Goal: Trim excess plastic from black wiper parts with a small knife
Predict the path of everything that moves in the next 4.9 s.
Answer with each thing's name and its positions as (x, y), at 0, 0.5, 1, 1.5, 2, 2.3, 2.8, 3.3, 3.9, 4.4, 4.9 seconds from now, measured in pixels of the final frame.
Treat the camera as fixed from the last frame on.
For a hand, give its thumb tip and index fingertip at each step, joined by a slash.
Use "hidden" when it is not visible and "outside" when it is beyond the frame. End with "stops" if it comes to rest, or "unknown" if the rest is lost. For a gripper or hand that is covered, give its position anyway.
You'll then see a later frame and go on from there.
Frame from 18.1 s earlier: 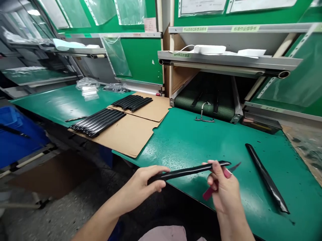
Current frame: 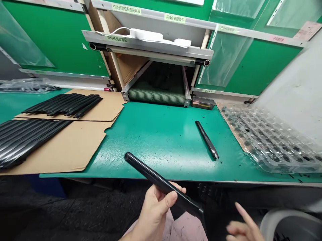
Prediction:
long black plastic wiper part: (165, 185) (138, 212) (138, 206) (166, 197) (168, 201) (168, 201) (161, 202) (155, 195) (153, 206) (167, 158) (157, 158)
small red-handled knife: hidden (203, 209) (186, 201) (191, 219) (184, 205) (184, 206) (178, 204) (171, 204) (174, 200) (195, 185) (179, 199)
left hand: (176, 192)/(175, 187) (161, 233)/(167, 236) (169, 211)/(175, 193) (170, 201)/(175, 192) (168, 204)/(175, 195) (168, 207)/(174, 197) (165, 207)/(165, 197) (152, 196)/(153, 192) (152, 207)/(155, 197) (171, 169)/(173, 157) (161, 143)/(162, 143)

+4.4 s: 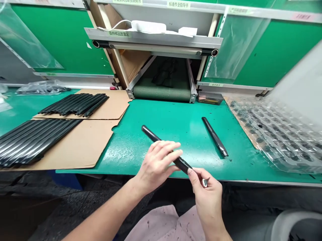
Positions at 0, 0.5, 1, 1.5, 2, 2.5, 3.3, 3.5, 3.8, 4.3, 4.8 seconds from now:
long black plastic wiper part: (174, 156) (164, 155) (161, 160) (163, 160) (157, 160) (153, 159) stops
small red-handled knife: (204, 183) (187, 198) (176, 199) (177, 194) (176, 195) (174, 205) (180, 191) (181, 191) (175, 209) (180, 187) (176, 191)
left hand: (178, 167)/(179, 155) (167, 141)/(168, 140) (169, 150)/(167, 149) (170, 151)/(168, 150) (162, 148)/(161, 148) (158, 146)/(160, 144) (162, 148)/(163, 144) (161, 148)/(162, 144) (160, 147)/(161, 144) (156, 147)/(160, 151) (158, 149)/(162, 159)
right hand: (190, 171)/(187, 175) (173, 188)/(169, 192) (167, 204)/(168, 200) (156, 205)/(174, 201) (156, 207)/(175, 202) (157, 212)/(176, 209) (158, 199)/(176, 198) (158, 198)/(176, 198) (156, 212)/(174, 212) (176, 186)/(170, 180) (171, 192)/(168, 184)

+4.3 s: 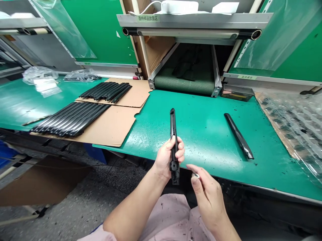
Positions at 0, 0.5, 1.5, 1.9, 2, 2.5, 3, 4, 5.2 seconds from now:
long black plastic wiper part: (174, 147) (176, 145) (173, 144) (181, 148) (183, 148) (200, 155) (180, 152) (156, 151) (175, 150)
small red-handled knife: (198, 178) (194, 181) (194, 189) (196, 184) (198, 183) (199, 198) (198, 184) (218, 152) (197, 172)
left hand: (176, 136)/(180, 140) (180, 137)/(181, 148) (177, 136)/(181, 138) (178, 136)/(193, 136) (181, 138)/(196, 138) (198, 147)/(214, 150) (188, 138)/(186, 142) (184, 151)/(181, 151) (176, 135)/(181, 146)
right hand: (194, 176)/(188, 170) (189, 180)/(187, 173) (188, 189)/(180, 189) (193, 182)/(186, 184) (194, 182)/(189, 182) (192, 186)/(195, 209) (192, 185)/(190, 176) (209, 150)/(207, 146) (173, 181)/(185, 175)

